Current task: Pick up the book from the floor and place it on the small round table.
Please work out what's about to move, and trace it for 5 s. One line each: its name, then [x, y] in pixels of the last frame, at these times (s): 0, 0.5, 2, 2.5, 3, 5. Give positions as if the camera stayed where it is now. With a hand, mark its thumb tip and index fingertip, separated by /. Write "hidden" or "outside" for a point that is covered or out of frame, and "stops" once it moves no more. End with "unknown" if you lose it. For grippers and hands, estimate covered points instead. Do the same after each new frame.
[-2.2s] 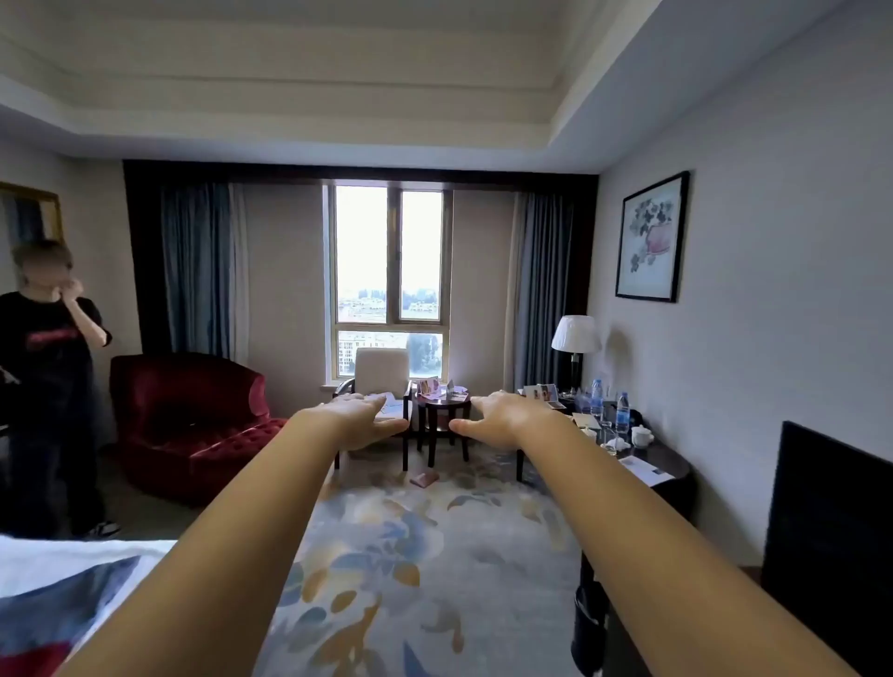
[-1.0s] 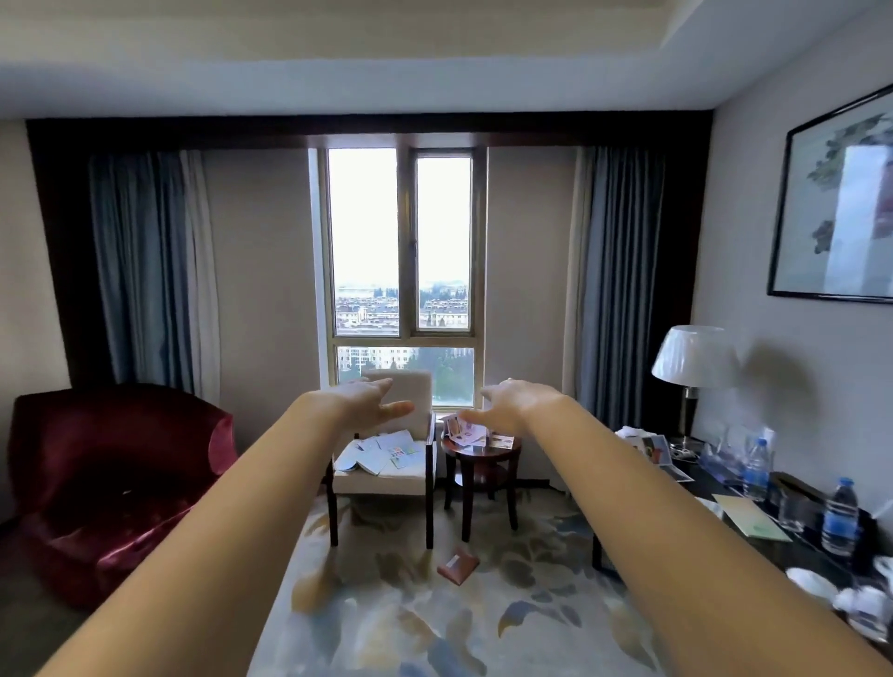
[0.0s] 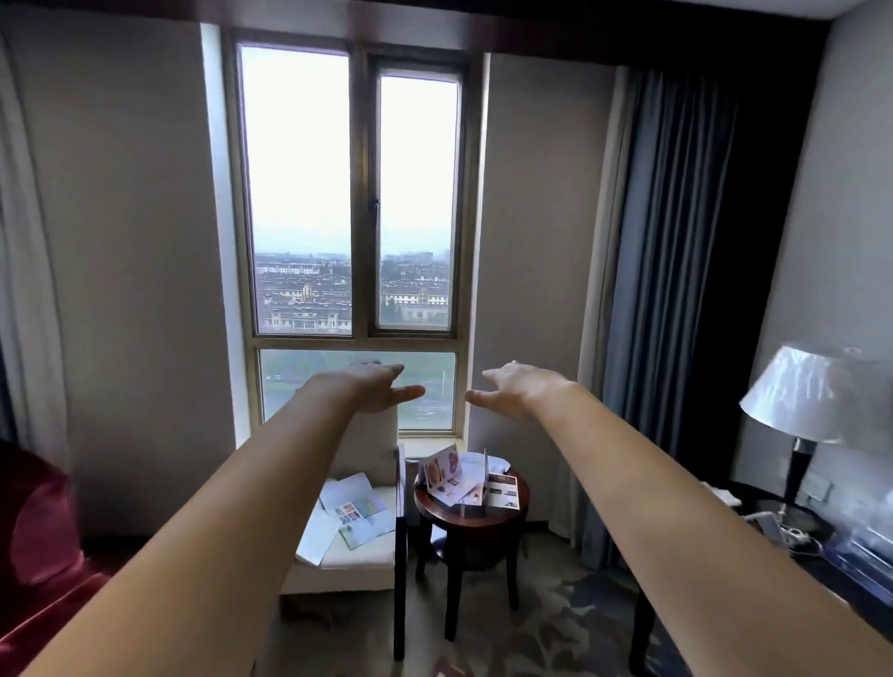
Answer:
reddish-brown booklet with QR codes: outside outside outside outside outside [466, 504]
left hand: [420, 389]/[398, 363] [419, 332]/[406, 318] [466, 424]/[458, 422] [453, 475]/[446, 475] [446, 576]/[437, 573] [451, 495]/[444, 496]
right hand: [463, 392]/[487, 374] [441, 331]/[458, 331] [475, 420]/[486, 430] [461, 470]/[470, 475] [454, 572]/[463, 574] [470, 512]/[470, 507]

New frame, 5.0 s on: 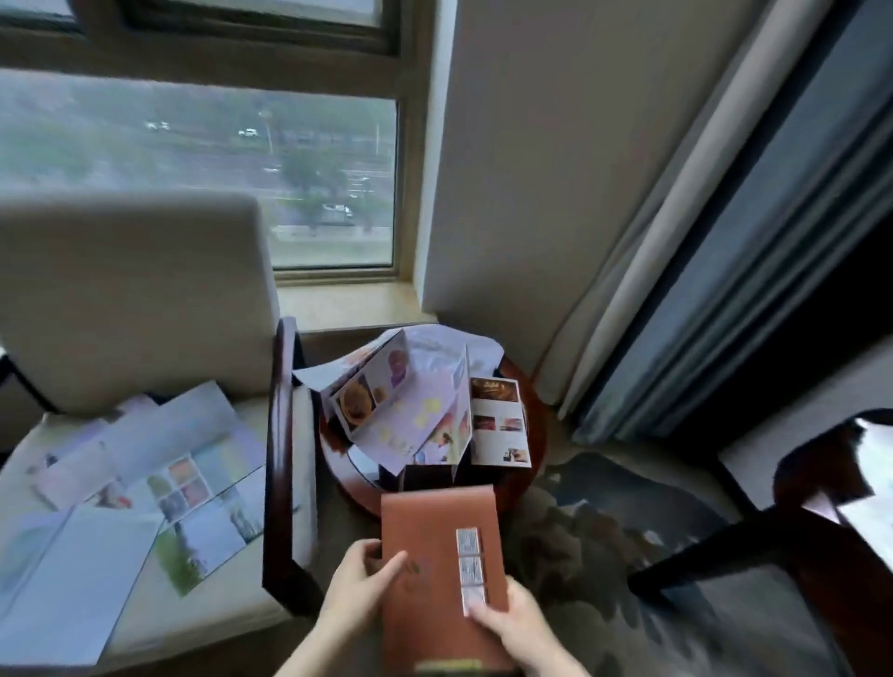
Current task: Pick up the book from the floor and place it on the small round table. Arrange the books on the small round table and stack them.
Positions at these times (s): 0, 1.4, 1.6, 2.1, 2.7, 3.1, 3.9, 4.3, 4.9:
reddish-brown booklet with QR codes: [444, 581] [405, 460] [403, 447] [403, 447] [403, 447] [403, 447] [443, 450] [425, 437] [396, 400]
food brochure with crab cover: [384, 398] [384, 398] [376, 375] [398, 389] [397, 387] [373, 365] [405, 470] [388, 454] [361, 414]
left hand: [404, 562]/[384, 546] [343, 425]/[344, 423] [348, 363]/[326, 344] [377, 403]/[389, 395] [375, 369]/[372, 371] [353, 356]/[355, 353] [388, 457]/[385, 453] [358, 445]/[363, 438] [335, 419]/[337, 419]
right hand: [459, 624]/[458, 602] [435, 482]/[453, 480] [425, 483]/[431, 476] [395, 372]/[396, 392] [413, 380]/[409, 367] [394, 354]/[392, 341] [426, 474]/[450, 466] [414, 462]/[423, 455] [391, 422]/[399, 413]

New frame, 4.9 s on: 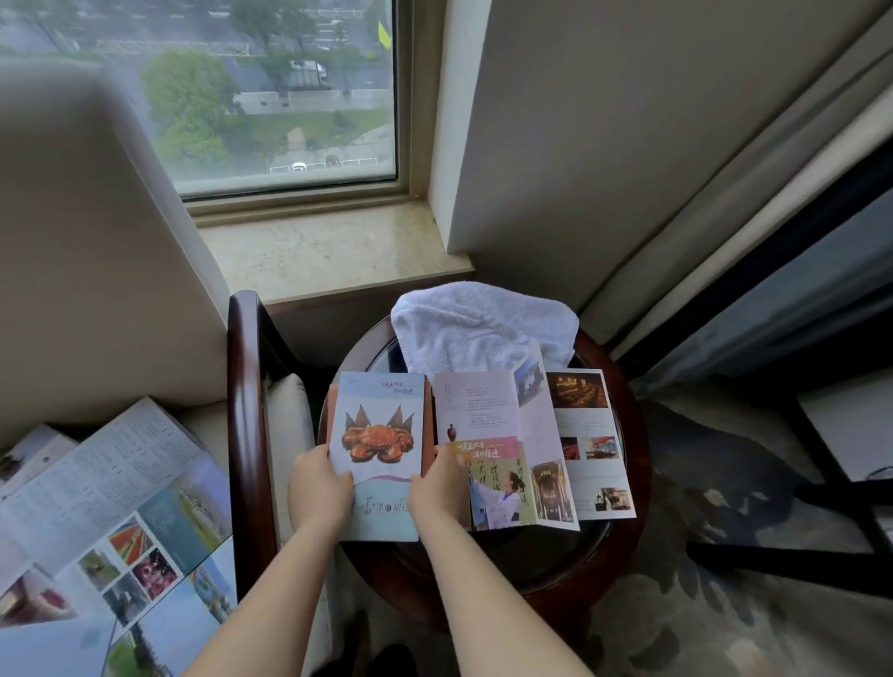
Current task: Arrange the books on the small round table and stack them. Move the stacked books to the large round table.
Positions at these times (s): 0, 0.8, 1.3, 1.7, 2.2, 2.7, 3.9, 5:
reddish-brown booklet with QR codes: [428, 426] [435, 448] [435, 448] [435, 448] [435, 448] [435, 448] [433, 431] outside
food brochure with crab cover: [378, 454] [375, 454] [375, 454] [375, 454] [375, 454] [375, 454] [386, 548] outside
brochure with jar-shaped building cover: [533, 447] [533, 447] [542, 462] [557, 471] [560, 470] [528, 491] [385, 459] outside
left hand: [341, 472]/[344, 469] [489, 481]/[464, 477] [495, 467]/[450, 464] [536, 479]/[523, 471] [568, 492]/[568, 477] [493, 488]/[493, 480] [352, 497]/[335, 474] unknown
right hand: [427, 470]/[436, 448] [618, 436]/[602, 432] [616, 438]/[608, 443] [620, 470]/[607, 465] [617, 482]/[612, 468] [556, 539]/[561, 530] [418, 482]/[442, 466] outside

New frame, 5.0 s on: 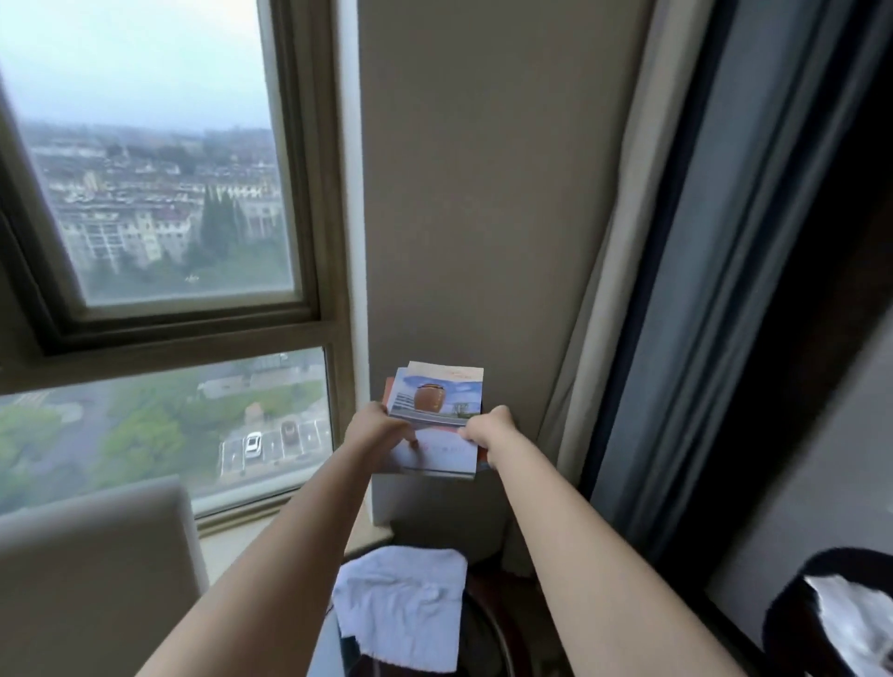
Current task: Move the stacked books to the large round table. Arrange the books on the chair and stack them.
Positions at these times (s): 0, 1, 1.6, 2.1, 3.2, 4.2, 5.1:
reddish-brown booklet with QR codes: [388, 392] outside hidden hidden hidden hidden hidden
food brochure with crab cover: [426, 475] outside hidden hidden hidden hidden hidden
brochure with jar-shaped building cover: [434, 419] outside hidden hidden hidden hidden hidden
left hand: [412, 440]/[411, 430] outside unknown
right hand: [461, 434]/[476, 426] outside unknown

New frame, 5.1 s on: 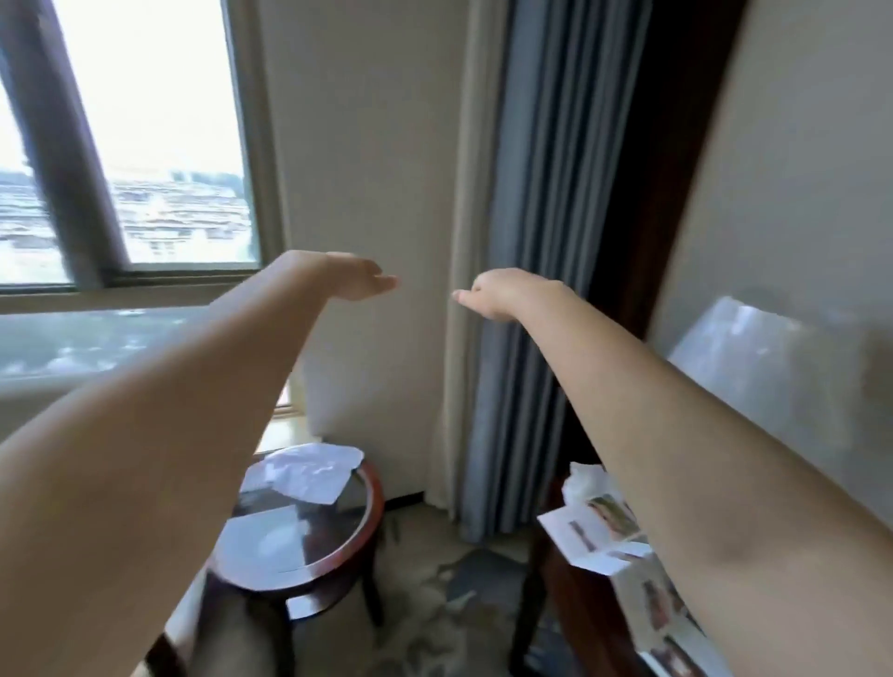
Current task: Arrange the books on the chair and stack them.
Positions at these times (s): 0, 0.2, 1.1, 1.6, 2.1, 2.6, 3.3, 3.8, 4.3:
left hand: [395, 282]/[375, 278] [262, 295]/[249, 292] [29, 362]/[9, 358] outside outside outside outside outside outside
right hand: [455, 292]/[481, 299] [322, 299]/[351, 305] [65, 364]/[104, 372] outside/[1, 427] outside outside/[8, 585] [28, 579]/[42, 598] outside outside

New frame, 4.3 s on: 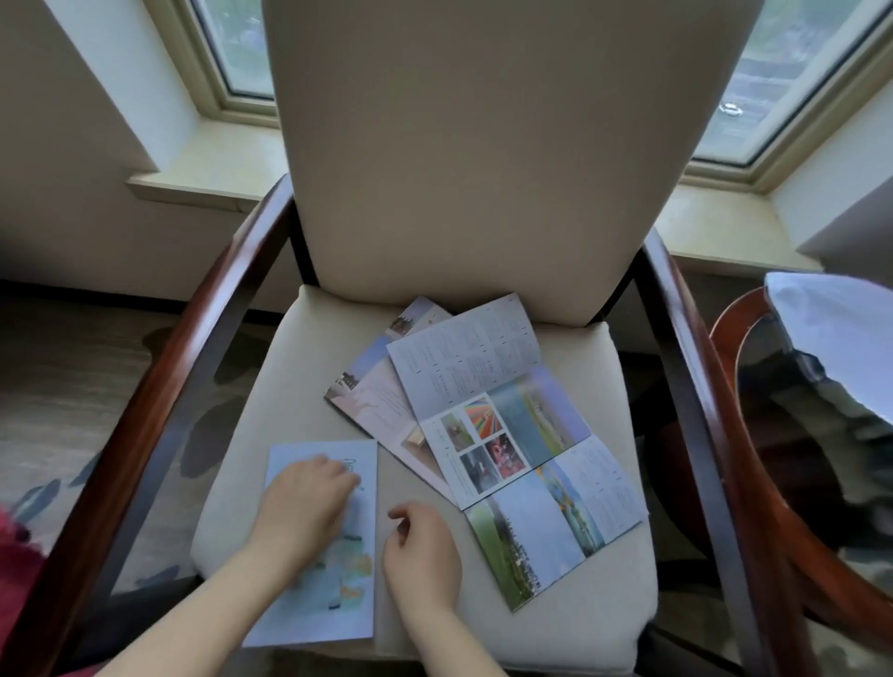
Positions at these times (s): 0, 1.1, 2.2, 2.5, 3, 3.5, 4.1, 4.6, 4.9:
large fold-out brochure with landscape photos: [509, 444] [522, 440] [564, 472] [498, 424] [521, 438] [483, 429] [422, 447] [452, 460] [440, 486]
left hand: [334, 512]/[342, 504] [499, 502]/[518, 457] [554, 470]/[505, 444] [516, 451]/[455, 402] [441, 434]/[398, 436] [423, 436]/[419, 440] [500, 436]/[411, 390] [466, 441]/[485, 430] [423, 450]/[437, 452]
right hand: [402, 527]/[388, 510] [564, 412]/[542, 427] [615, 485]/[611, 470] [529, 448]/[523, 418] [609, 458]/[610, 432] [557, 429]/[561, 406] [490, 447]/[479, 413] [476, 419]/[479, 411] [509, 465]/[489, 426]

